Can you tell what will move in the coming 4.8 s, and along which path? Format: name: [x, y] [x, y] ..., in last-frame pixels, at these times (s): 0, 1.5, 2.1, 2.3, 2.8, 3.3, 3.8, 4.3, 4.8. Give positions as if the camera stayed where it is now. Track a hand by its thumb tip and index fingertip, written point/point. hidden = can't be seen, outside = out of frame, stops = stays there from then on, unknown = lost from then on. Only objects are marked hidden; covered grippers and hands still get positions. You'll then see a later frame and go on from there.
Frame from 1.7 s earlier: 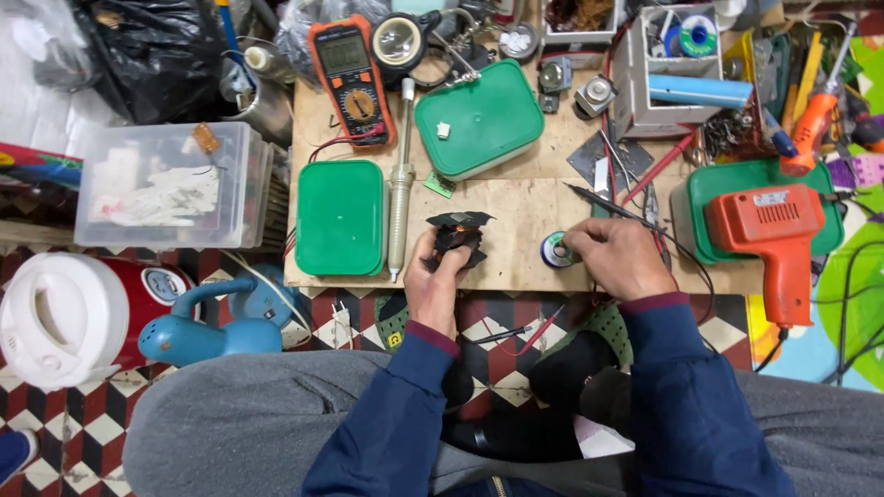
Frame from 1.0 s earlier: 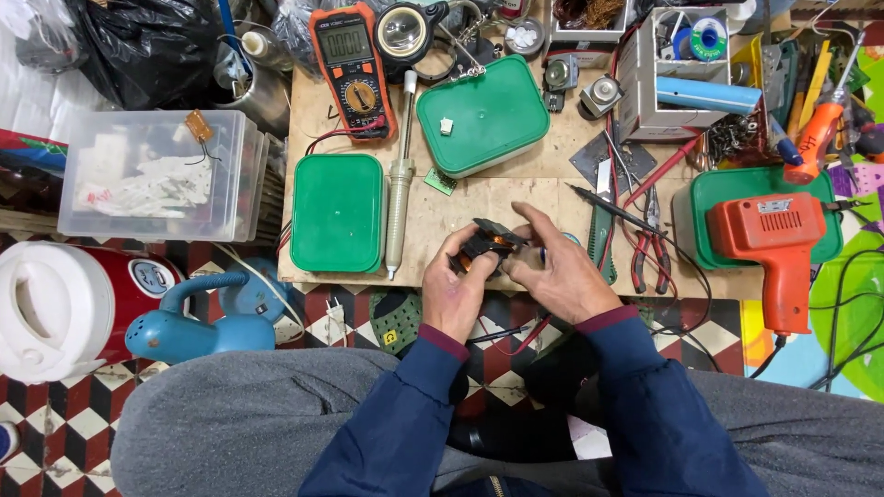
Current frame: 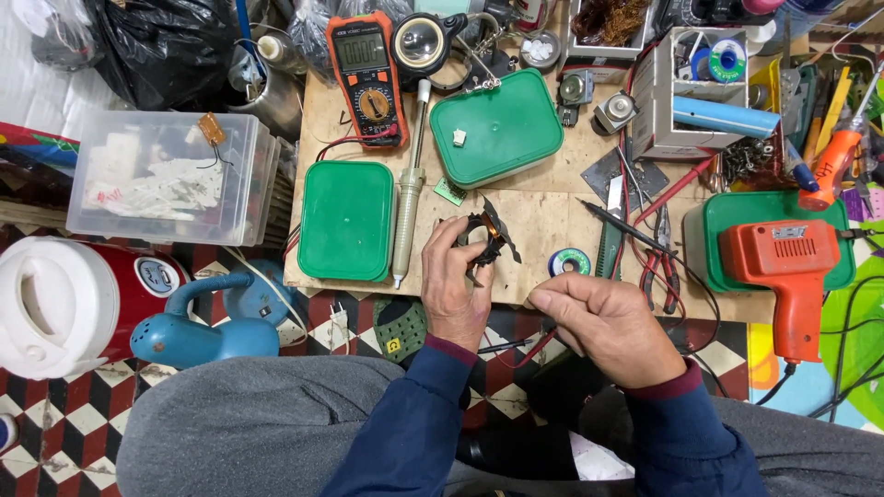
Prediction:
black motor stator with copper windings: [489, 237] [482, 240] [500, 251] [499, 253] [506, 262] [505, 267] [514, 270] [499, 265] [513, 282]
left hand: [489, 251]/[486, 247] [487, 255]/[483, 252] [504, 264]/[497, 237] [508, 266]/[489, 235] [507, 257]/[491, 242] [507, 257]/[501, 254] [513, 258]/[511, 251] [494, 239]/[499, 259] [525, 268]/[514, 249]
right hand: [548, 297]/[529, 309] [546, 311]/[536, 325] [548, 304]/[538, 321] [549, 303]/[540, 322] [544, 300]/[538, 320] [542, 294]/[540, 319] [538, 242]/[537, 262] [526, 232]/[530, 252] [526, 218]/[535, 236]

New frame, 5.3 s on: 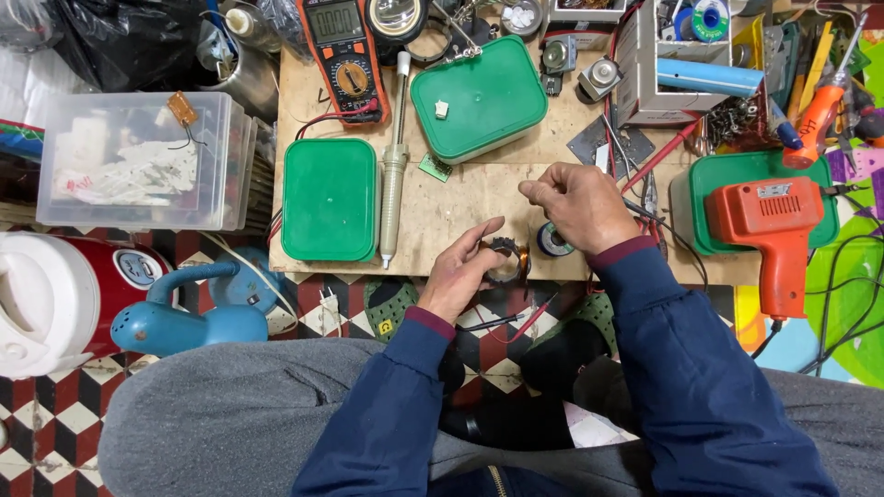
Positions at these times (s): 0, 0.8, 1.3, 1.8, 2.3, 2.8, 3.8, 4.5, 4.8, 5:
black motor stator with copper windings: [504, 261] [521, 264] [517, 252] [498, 235] [490, 226] [490, 229] [493, 229] [494, 225] [476, 220] [470, 235]
left hand: [501, 258]/[499, 223] [511, 286]/[520, 254] [504, 275]/[513, 257] [493, 260]/[493, 235] [497, 244]/[477, 218] [486, 230]/[470, 217] [494, 222]/[502, 200] [489, 235]/[496, 186] [467, 237]/[477, 191] [458, 250]/[472, 207]
right hand: [528, 189]/[539, 205] [553, 164]/[562, 180] [556, 164]/[566, 186] [543, 232]/[558, 256] [540, 254]/[552, 273] [534, 255]/[540, 274] [526, 185]/[534, 203] [536, 182]/[543, 200] [536, 187]/[543, 204] [543, 184]/[549, 203]

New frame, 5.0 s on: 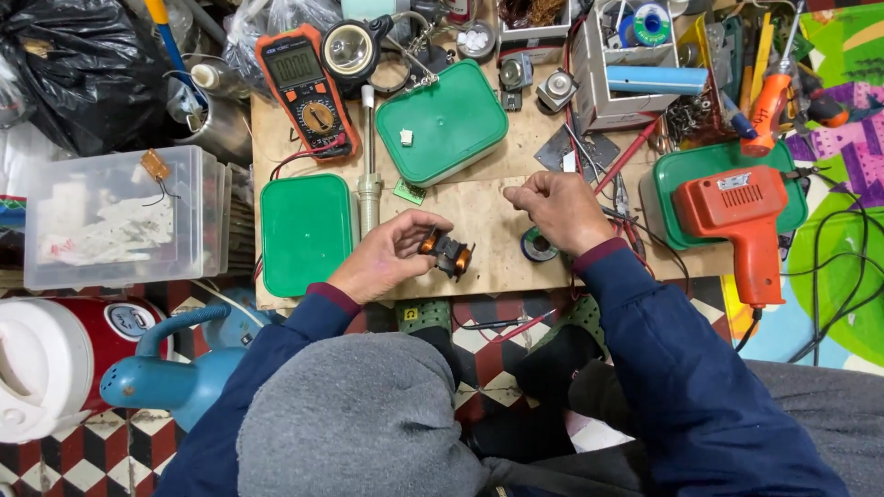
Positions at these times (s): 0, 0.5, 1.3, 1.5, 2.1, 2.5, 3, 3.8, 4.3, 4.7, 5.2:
black motor stator with copper windings: [446, 251] [442, 261] [447, 260] [447, 260] [437, 254] [433, 252] [425, 253] [434, 253] [461, 272] [461, 281] [449, 268]
left hand: [435, 267]/[445, 223] [424, 279]/[440, 237] [434, 288]/[443, 268] [438, 282]/[446, 270] [431, 278]/[433, 258] [432, 276]/[428, 254] [435, 273]/[415, 246] [425, 250]/[416, 243] [452, 261]/[452, 252] [457, 282]/[453, 256] [445, 265]/[434, 247]
right hand: [512, 194]/[520, 211] [522, 190]/[528, 209] [497, 211]/[507, 231] [487, 229]/[501, 246] [488, 271]/[503, 292] [486, 289]/[502, 307] [482, 295]/[482, 305] [481, 300]/[478, 309] [489, 255]/[481, 264] [499, 205]/[497, 216] [507, 254]/[503, 272]

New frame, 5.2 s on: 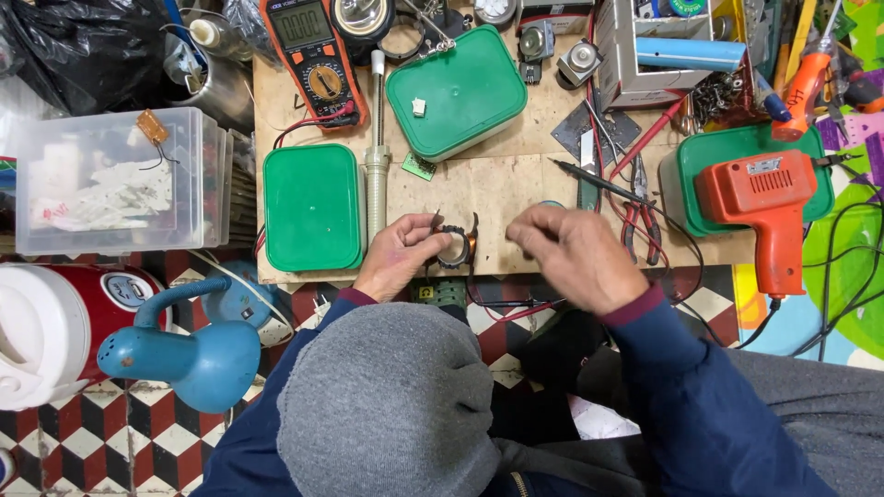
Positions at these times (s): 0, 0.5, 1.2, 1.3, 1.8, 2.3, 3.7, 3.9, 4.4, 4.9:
black motor stator with copper windings: [454, 244] [444, 236] [440, 227] [439, 227] [443, 236] [466, 271] [440, 241] [439, 238] [438, 236] [455, 255]
left hand: [451, 240]/[440, 221] [436, 229]/[423, 216] [427, 218]/[419, 217] [427, 217]/[419, 218] [430, 224]/[429, 230] [454, 264]/[453, 243] [430, 237]/[418, 227] [429, 233]/[416, 225] [421, 230]/[416, 234] [441, 241]/[444, 243]
right hand: [519, 232]/[514, 251] [502, 281]/[496, 295] [490, 299]/[493, 311] [490, 298]/[494, 312] [480, 270]/[475, 279] [501, 204]/[492, 211] [487, 286]/[484, 298] [485, 295]/[485, 308] [488, 296]/[488, 310] [485, 275]/[480, 290]

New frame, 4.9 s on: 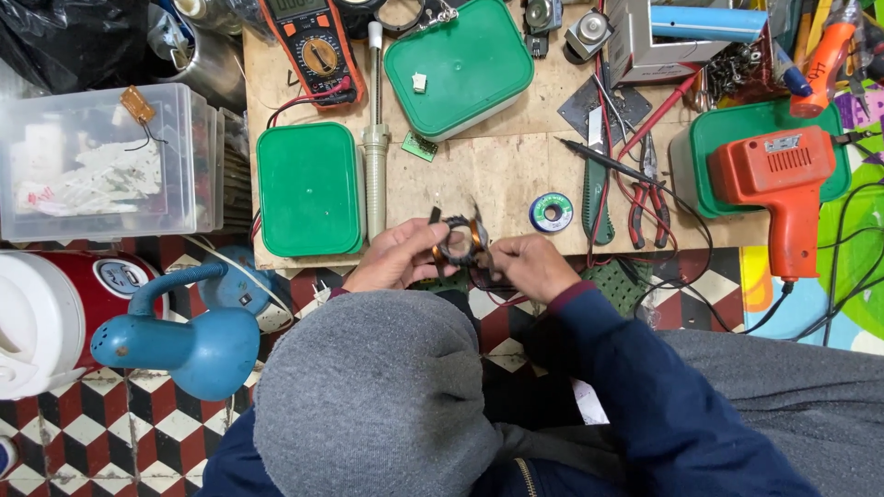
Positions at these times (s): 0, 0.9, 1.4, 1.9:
left hand: [445, 226]/[448, 227] [447, 257]/[452, 225] [456, 249]/[460, 230] [464, 254]/[458, 222]
right hand: [491, 260]/[485, 276] [508, 199]/[503, 212] [505, 269]/[507, 280] [512, 281]/[514, 293]

